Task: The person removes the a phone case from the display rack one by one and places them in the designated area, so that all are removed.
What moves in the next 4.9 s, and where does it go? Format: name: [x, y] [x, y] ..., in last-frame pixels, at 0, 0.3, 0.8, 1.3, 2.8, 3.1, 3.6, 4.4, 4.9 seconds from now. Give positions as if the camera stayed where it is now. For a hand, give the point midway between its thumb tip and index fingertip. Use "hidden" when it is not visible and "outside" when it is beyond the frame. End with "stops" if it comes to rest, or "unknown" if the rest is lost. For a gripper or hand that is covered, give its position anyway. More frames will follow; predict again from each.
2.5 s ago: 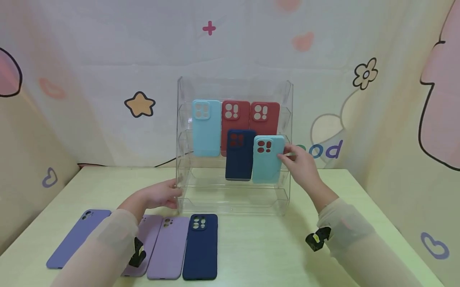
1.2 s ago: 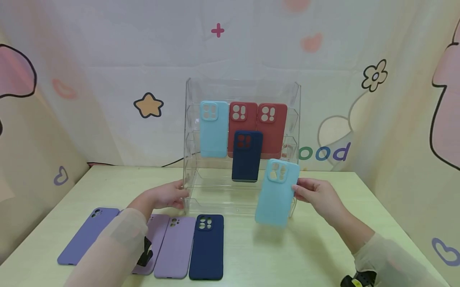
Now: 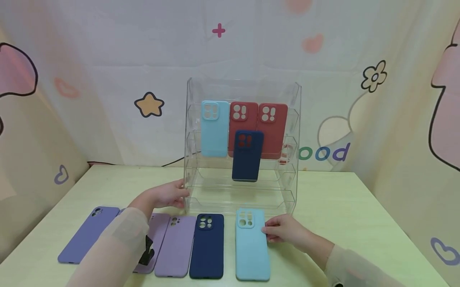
light blue phone case: [252, 244] [248, 245] [241, 245] [239, 245] stops
navy blue phone case: [247, 155] [247, 155] [247, 155] [247, 155] [247, 157] [249, 158] [255, 154] [262, 170] [264, 198]
right hand: [262, 224] [257, 224] [253, 225] [252, 218] [261, 147] [260, 151] [267, 151] [275, 162] [277, 186]

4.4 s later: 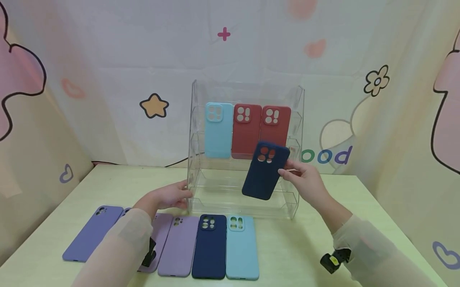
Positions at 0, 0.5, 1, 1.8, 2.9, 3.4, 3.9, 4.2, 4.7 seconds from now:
navy blue phone case: [265, 171] [267, 199] [273, 223] [275, 245] [270, 248] stops
right hand: [278, 164] [279, 188] [283, 206] [282, 228] [278, 229] [272, 194] [281, 148] [287, 131] [285, 130]

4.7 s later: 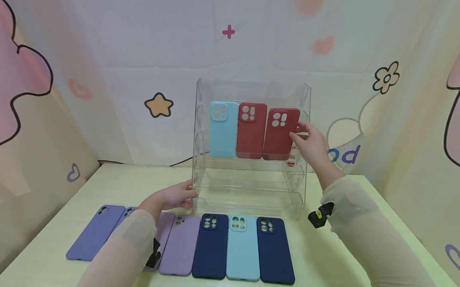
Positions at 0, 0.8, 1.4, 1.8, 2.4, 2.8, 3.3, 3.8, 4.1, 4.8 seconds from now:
red phone case: [281, 134] [291, 120] [297, 138] [296, 154] [296, 180] [299, 202] [307, 228] [314, 245] [316, 251] [309, 251]
right hand: [291, 129] [301, 121] [307, 136] [308, 150] [308, 172] [309, 191] [315, 214] [320, 227] [320, 233] [313, 235]

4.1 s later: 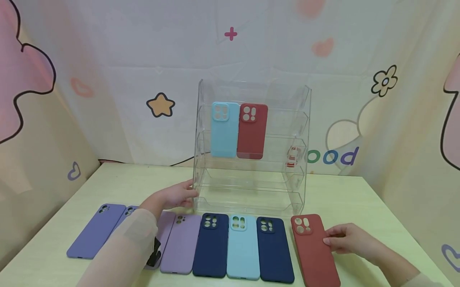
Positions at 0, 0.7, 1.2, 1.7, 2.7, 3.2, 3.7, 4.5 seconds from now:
red phone case: [252, 131] [252, 131] [252, 131] [252, 131] [252, 131] [252, 131] [252, 131] [264, 122]
right hand: [319, 233] [312, 235] [312, 235] [312, 236] [313, 236] [301, 200] [271, 142] [273, 130]

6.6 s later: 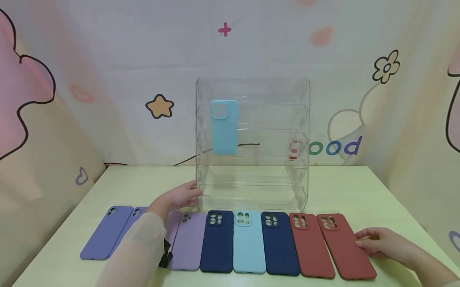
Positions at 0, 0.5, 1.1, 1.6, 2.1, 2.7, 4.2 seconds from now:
red phone case: [346, 246] [345, 245] [343, 245] [342, 246] [335, 264] stops
light blue phone case: [224, 128] [224, 128] [224, 128] [224, 128] [224, 128] [224, 128] [260, 155]
right hand: [350, 233] [350, 234] [349, 234] [345, 231] [312, 194] [260, 152] [263, 159]

